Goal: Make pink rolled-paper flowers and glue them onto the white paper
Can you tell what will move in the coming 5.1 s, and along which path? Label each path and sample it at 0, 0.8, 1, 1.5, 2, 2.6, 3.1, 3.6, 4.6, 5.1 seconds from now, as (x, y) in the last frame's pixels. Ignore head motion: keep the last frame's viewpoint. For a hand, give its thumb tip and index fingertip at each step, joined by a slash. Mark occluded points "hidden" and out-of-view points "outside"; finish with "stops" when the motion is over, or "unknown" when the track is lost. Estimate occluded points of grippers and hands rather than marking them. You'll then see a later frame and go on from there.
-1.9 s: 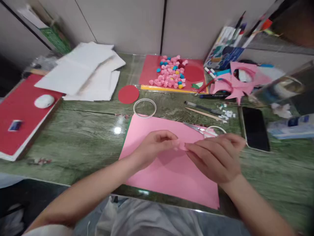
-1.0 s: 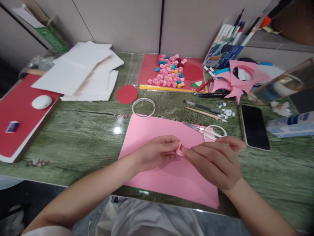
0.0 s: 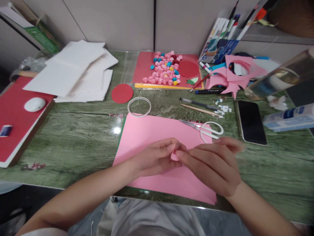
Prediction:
small pink rolled-paper flower: (175, 155) (176, 149) (175, 149) (176, 148) (176, 148) (178, 147) (178, 145) (177, 141) (173, 139) (175, 139)
left hand: (178, 146)/(176, 152) (172, 146)/(177, 147) (173, 147)/(178, 147) (174, 145)/(179, 149) (173, 147)/(180, 147) (174, 147)/(178, 148) (178, 146)/(175, 151) (175, 145)/(177, 145) (174, 142)/(175, 145) (175, 142)/(177, 142)
right hand: (187, 156)/(181, 154) (188, 153)/(182, 149) (187, 152)/(181, 149) (188, 152)/(182, 149) (180, 148)/(182, 147) (176, 149)/(181, 146) (175, 150)/(183, 151) (177, 145)/(181, 145) (174, 141)/(177, 148) (175, 142)/(177, 146)

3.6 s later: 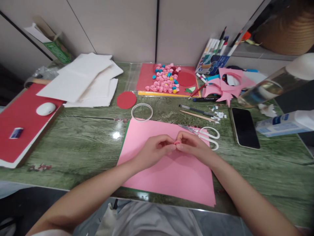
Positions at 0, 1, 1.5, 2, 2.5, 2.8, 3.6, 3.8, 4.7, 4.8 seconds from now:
small pink rolled-paper flower: (177, 143) (174, 142) (175, 142) (174, 141) (172, 141) (172, 142) (171, 140) (171, 140) (173, 141) (174, 141)
thin wooden stick: (198, 116) (198, 116) (198, 116) (198, 116) (198, 116) (197, 117) (205, 148) (200, 150) (189, 171) (188, 163)
left hand: (176, 146)/(177, 147) (174, 144)/(176, 147) (175, 144)/(177, 144) (175, 142)/(177, 144) (172, 139)/(174, 144) (173, 141)/(175, 144) (170, 140)/(172, 139) (170, 140)/(172, 138) (171, 141)/(174, 141) (172, 141)/(175, 141)
right hand: (177, 147)/(181, 147) (174, 143)/(178, 150) (176, 144)/(177, 148) (175, 144)/(178, 149) (202, 120)/(202, 114) (201, 121)/(200, 118) (185, 147)/(187, 144) (183, 148)/(184, 145) (177, 150)/(179, 155) (177, 149)/(182, 155)

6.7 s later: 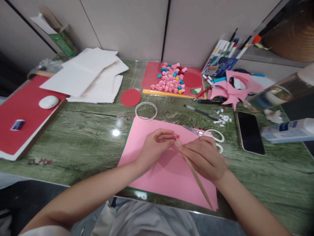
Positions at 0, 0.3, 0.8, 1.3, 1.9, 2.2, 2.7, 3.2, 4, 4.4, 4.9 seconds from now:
thin wooden stick: (194, 172) (191, 172) (188, 174) (192, 175) (196, 184) (193, 186) (189, 184) (190, 162) (192, 137) (194, 135) (191, 135)
left hand: (175, 141)/(173, 134) (175, 140)/(172, 134) (174, 140)/(171, 134) (176, 141)/(173, 136) (178, 144)/(175, 140) (180, 144)/(176, 141) (178, 143)/(175, 138) (178, 143)/(174, 138) (178, 143)/(174, 137) (181, 146)/(174, 135) (180, 146)/(175, 136)
right hand: (184, 154)/(181, 152) (185, 155)/(177, 152) (184, 157)/(175, 153) (180, 156)/(181, 154) (182, 155)/(190, 164) (180, 159)/(191, 168) (181, 159)/(180, 160) (206, 150)/(199, 150) (178, 142)/(177, 141) stops

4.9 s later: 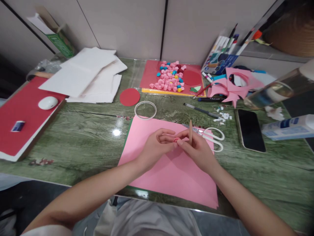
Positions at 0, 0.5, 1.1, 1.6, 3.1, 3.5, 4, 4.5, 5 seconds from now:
left hand: (180, 145)/(174, 135) (181, 146)/(175, 136) (178, 141)/(174, 136) (181, 146)/(175, 139) (183, 148)/(176, 140) (182, 148)/(176, 139) (178, 142)/(179, 140) (176, 140)/(177, 138) (178, 142)/(177, 139)

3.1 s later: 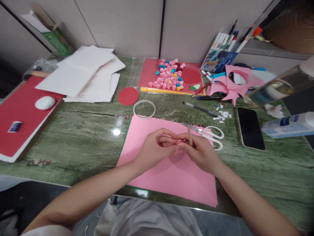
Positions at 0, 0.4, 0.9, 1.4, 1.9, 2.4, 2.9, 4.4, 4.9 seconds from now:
left hand: (182, 147)/(175, 139) (181, 147)/(175, 138) (177, 141)/(178, 140) (175, 139)/(176, 137) (176, 141)/(176, 138) (177, 142)/(176, 137) (177, 141)/(176, 137) (176, 143)/(179, 135) (181, 147)/(179, 140)

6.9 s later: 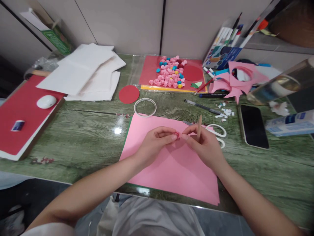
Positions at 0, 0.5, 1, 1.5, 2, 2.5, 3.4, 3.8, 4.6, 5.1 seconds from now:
thin wooden stick: (199, 129) (201, 136) (200, 137) (196, 139) (197, 137) (196, 142) (192, 144) (193, 145) (184, 152) (192, 145)
left hand: (177, 137)/(176, 133) (180, 142)/(173, 136) (180, 143)/(174, 133) (180, 143)/(175, 135) (180, 142)/(175, 136) (179, 142)/(174, 134) (180, 142)/(178, 137) (180, 142)/(178, 135) (179, 142)/(180, 138) (178, 142)/(176, 132)
right hand: (182, 135)/(184, 136) (181, 142)/(184, 142) (182, 140)/(185, 142) (182, 140)/(183, 142) (181, 140)/(181, 138) (182, 140)/(177, 138) (184, 142)/(183, 141) (185, 142)/(183, 141) (184, 143)/(182, 143) (185, 143)/(180, 137)

